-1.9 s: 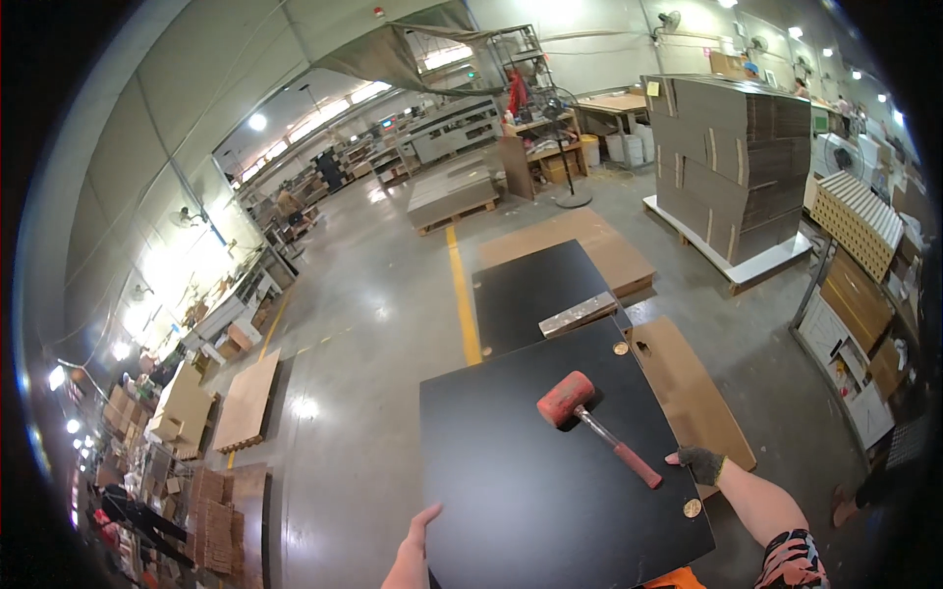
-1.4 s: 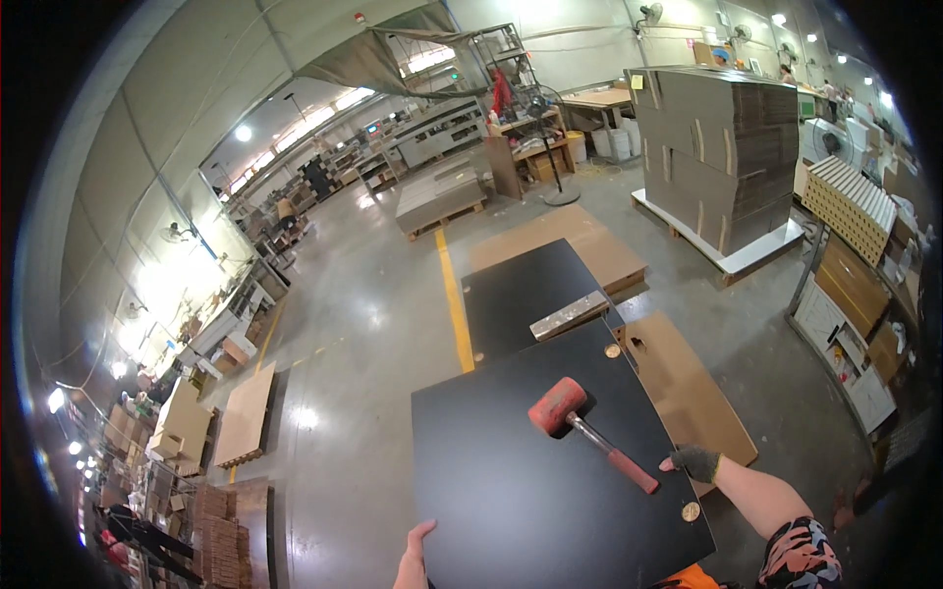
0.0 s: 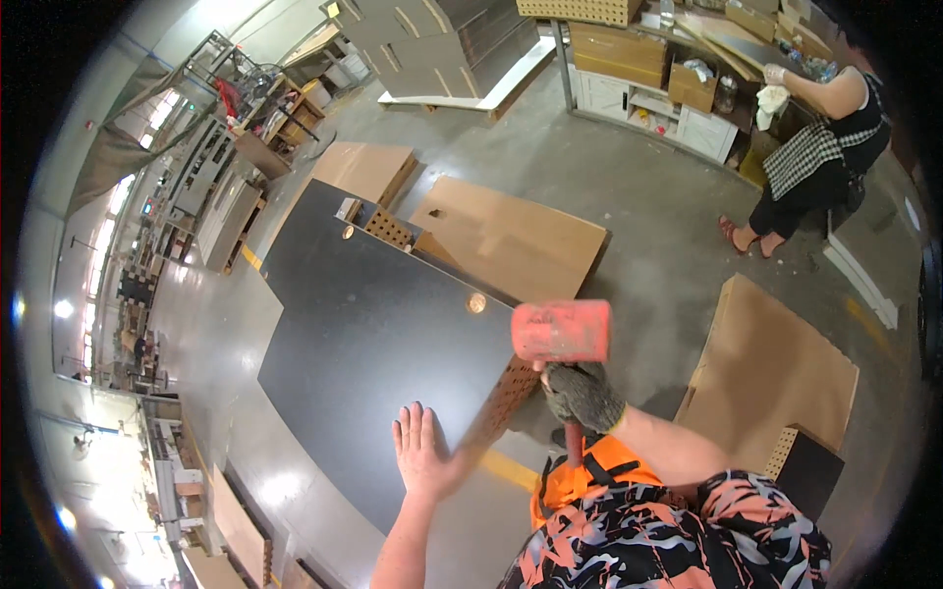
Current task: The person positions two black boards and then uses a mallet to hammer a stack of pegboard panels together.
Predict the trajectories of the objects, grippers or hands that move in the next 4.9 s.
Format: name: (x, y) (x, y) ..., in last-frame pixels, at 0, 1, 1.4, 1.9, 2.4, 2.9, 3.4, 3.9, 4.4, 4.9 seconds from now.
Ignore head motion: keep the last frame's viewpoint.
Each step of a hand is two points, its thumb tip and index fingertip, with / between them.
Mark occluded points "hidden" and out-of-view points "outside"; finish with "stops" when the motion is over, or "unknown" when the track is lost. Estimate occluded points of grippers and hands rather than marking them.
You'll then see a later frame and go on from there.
red rubber mallet: (564, 348) (537, 424) (504, 435) (493, 445) (486, 436) (515, 453) (514, 474) (475, 463) (452, 461) (471, 473)
left hand: (461, 448)/(427, 407) (439, 414)/(433, 389) (439, 413)/(432, 387) (429, 415)/(427, 389) (432, 412)/(428, 387) (436, 415)/(423, 386) (425, 416)/(411, 385) (434, 401)/(417, 367) stops
right hand: (537, 370)/(538, 367) (504, 441)/(500, 448) (480, 455)/(480, 462) (460, 473)/(461, 473) (476, 459)/(471, 462) (490, 470)/(485, 475) (485, 481)/(478, 484) (457, 485)/(454, 479) (438, 495)/(438, 496) (450, 501)/(449, 494)

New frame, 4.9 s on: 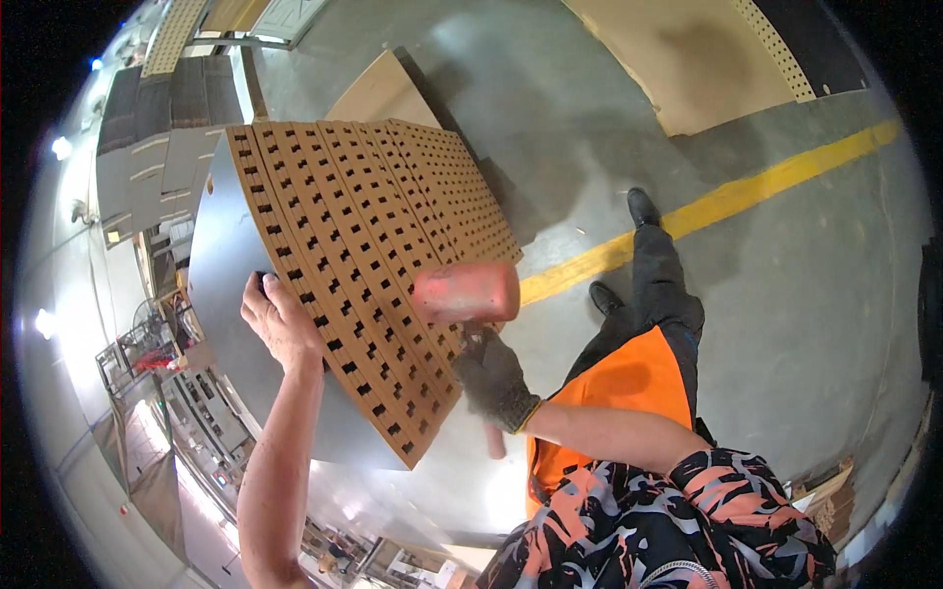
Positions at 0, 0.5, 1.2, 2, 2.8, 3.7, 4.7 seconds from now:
red rubber mallet: (469, 305) (424, 342) (421, 312) (509, 265) (417, 339) (421, 326) (450, 301)
left hand: (266, 279)/(254, 276) (268, 274)/(256, 270) (267, 283)/(256, 276) (266, 280)/(258, 270) (266, 292)/(255, 268) (264, 294)/(254, 268) (258, 301)/(247, 277)
right hand: (459, 354)/(462, 350) (440, 387)/(444, 368) (424, 371)/(428, 352) (485, 316)/(486, 312) (437, 389)/(443, 363) (439, 392)/(442, 371) (470, 351)/(475, 332)

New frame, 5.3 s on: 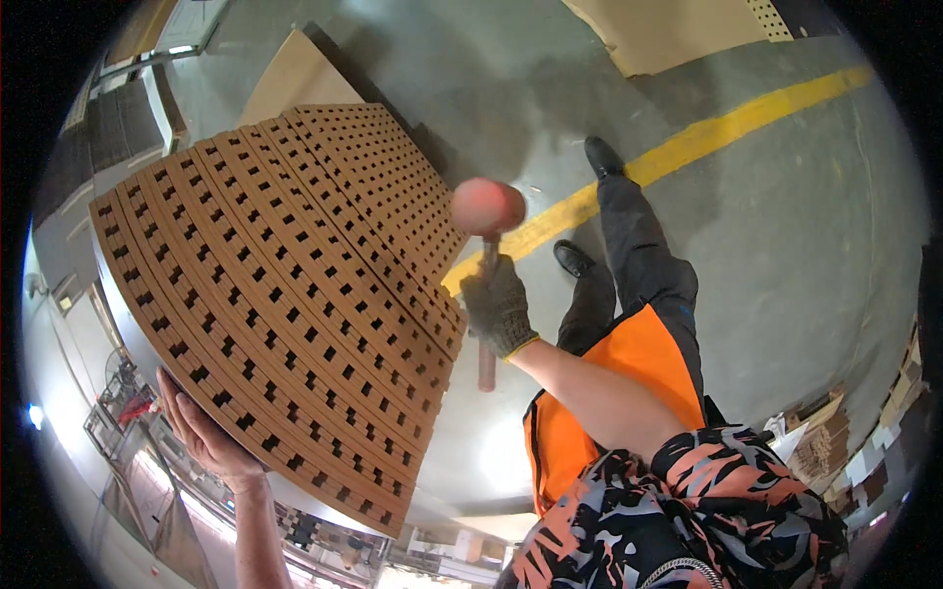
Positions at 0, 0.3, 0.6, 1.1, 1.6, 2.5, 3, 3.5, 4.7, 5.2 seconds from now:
red rubber mallet: (488, 222) (425, 286) (403, 305) (408, 305) (398, 304) (367, 315) (403, 270) (424, 332) (390, 450) (409, 315)
left hand: (201, 415)/(171, 378) (205, 413)/(165, 378) (238, 416)/(186, 386) (273, 428)/(187, 383) (269, 434)/(185, 387) (187, 415)/(168, 375) (189, 417)/(166, 376) (190, 400)/(173, 368) stops
right hand: (460, 289)/(473, 278) (456, 329)/(462, 305) (437, 341)/(447, 324) (446, 348)/(448, 320) (438, 341)/(444, 319) (422, 364)/(421, 331) (420, 348)/(438, 317) (398, 425)/(399, 381) (443, 483)/(416, 449) (427, 388)/(439, 351)

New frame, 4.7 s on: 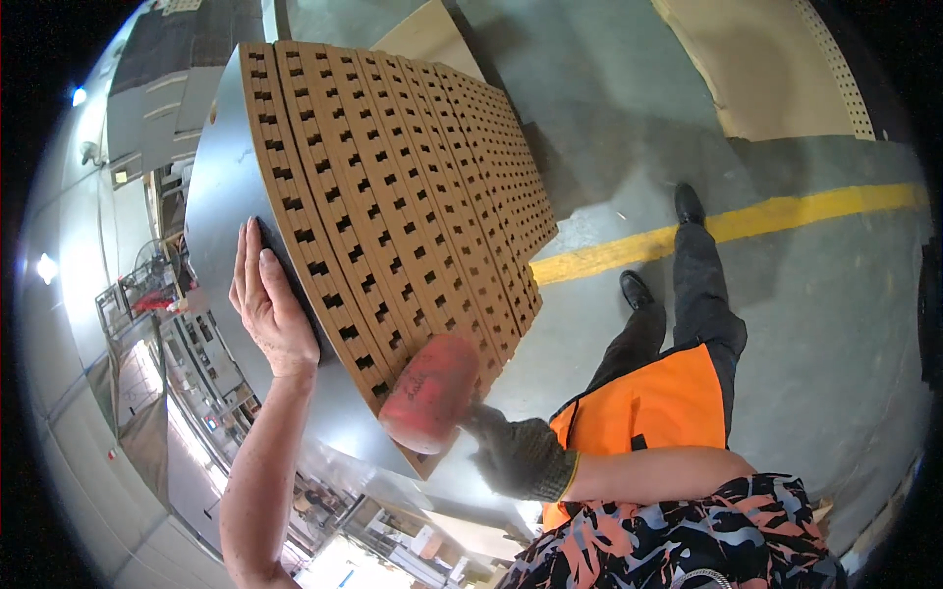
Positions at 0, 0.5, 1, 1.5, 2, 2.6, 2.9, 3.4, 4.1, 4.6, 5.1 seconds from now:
red rubber mallet: (438, 398) (506, 273) (572, 238) (499, 264) (510, 266) (568, 248) (526, 267) (544, 228) (472, 222) (487, 230) (388, 213)
left hand: (264, 256)/(254, 223) (256, 261)/(248, 226) (253, 261)/(247, 226) (266, 286)/(249, 236) (283, 292)/(259, 240) (327, 331)/(264, 250) (333, 331)/(268, 248) (313, 303)/(268, 244) (260, 283)/(249, 237) (268, 259)/(255, 226) (270, 259)/(260, 225)
right hand: (477, 447)/(466, 403) (501, 345)/(521, 316) (529, 307)/(549, 281) (516, 313)/(530, 292) (531, 303)/(539, 285) (556, 296)/(570, 287) (545, 306)/(556, 296) (534, 278)/(550, 268) (488, 294)/(501, 270) (457, 305)/(472, 264) (420, 284)/(438, 245)

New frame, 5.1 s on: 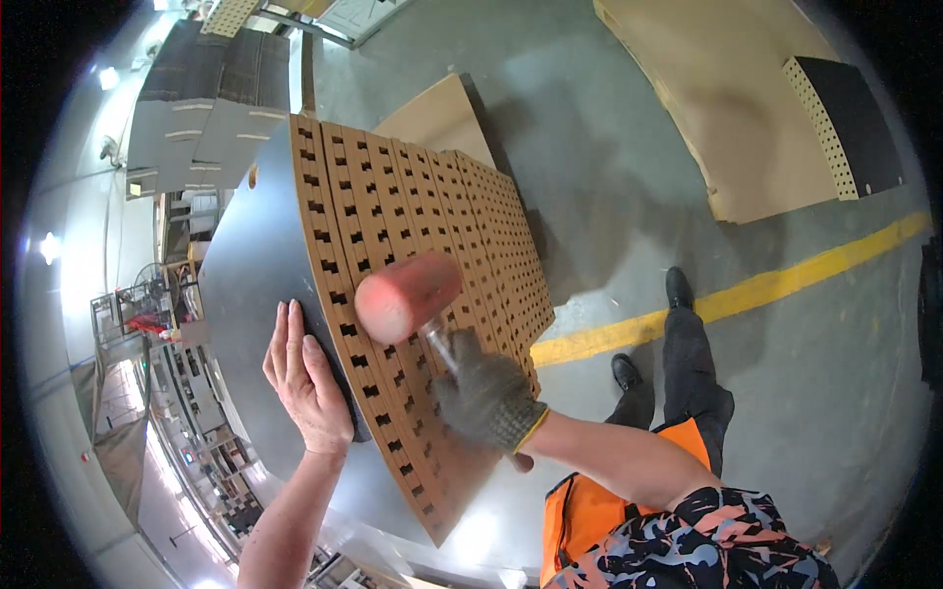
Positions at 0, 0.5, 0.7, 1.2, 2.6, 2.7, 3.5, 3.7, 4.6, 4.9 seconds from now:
red rubber mallet: (417, 308) (408, 199) (414, 142) (417, 209) (446, 187) (445, 118) (336, 64) (335, 113) (335, 112) (358, 125)
left hand: (309, 340)/(296, 302) (316, 340)/(302, 303) (318, 344)/(304, 307) (317, 364)/(301, 327) (360, 405)/(339, 361) (366, 403)/(345, 362) (410, 224)/(317, 231) (408, 241)/(308, 236) stops
right hand: (443, 376)/(460, 342) (427, 264)/(449, 244) (409, 237)/(433, 217) (445, 268)/(459, 248) (466, 232)/(468, 210) (471, 157)/(467, 132) (377, 43)/(360, 54) (378, 77)/(355, 96) (382, 88)/(361, 100) (398, 102)/(377, 112)

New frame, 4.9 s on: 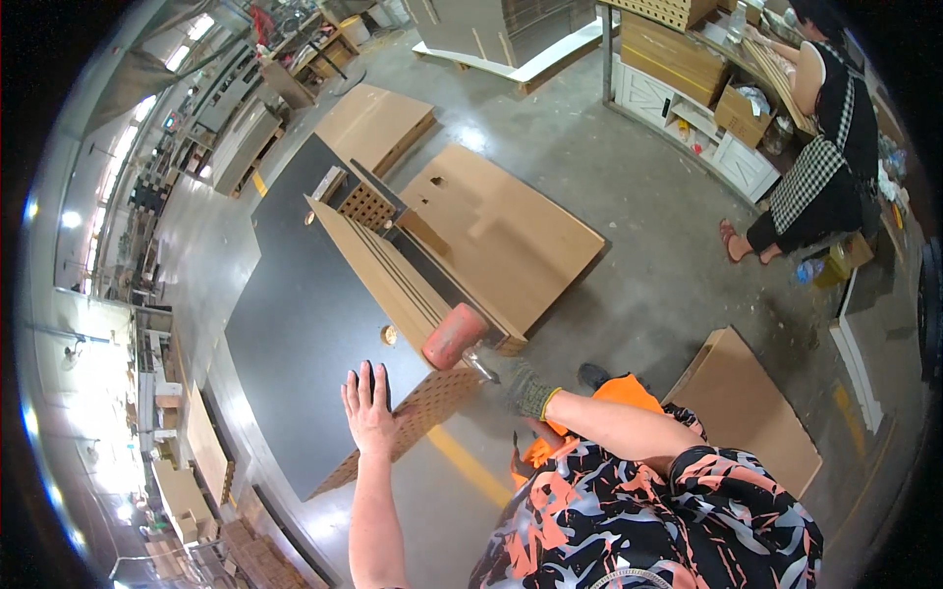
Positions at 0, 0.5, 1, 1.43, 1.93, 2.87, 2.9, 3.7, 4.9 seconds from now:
red rubber mallet: (463, 346) (463, 335) (462, 336) (460, 348) (515, 328) (482, 311) (474, 319) (474, 305) (511, 334)
right hand: (485, 375)/(478, 351) (486, 375)/(476, 347) (488, 377)/(478, 352) (485, 389)/(472, 358) (518, 360)/(518, 344) (487, 356)/(494, 357) (483, 361)/(490, 361) (484, 340)/(491, 335) (514, 366)/(515, 358)

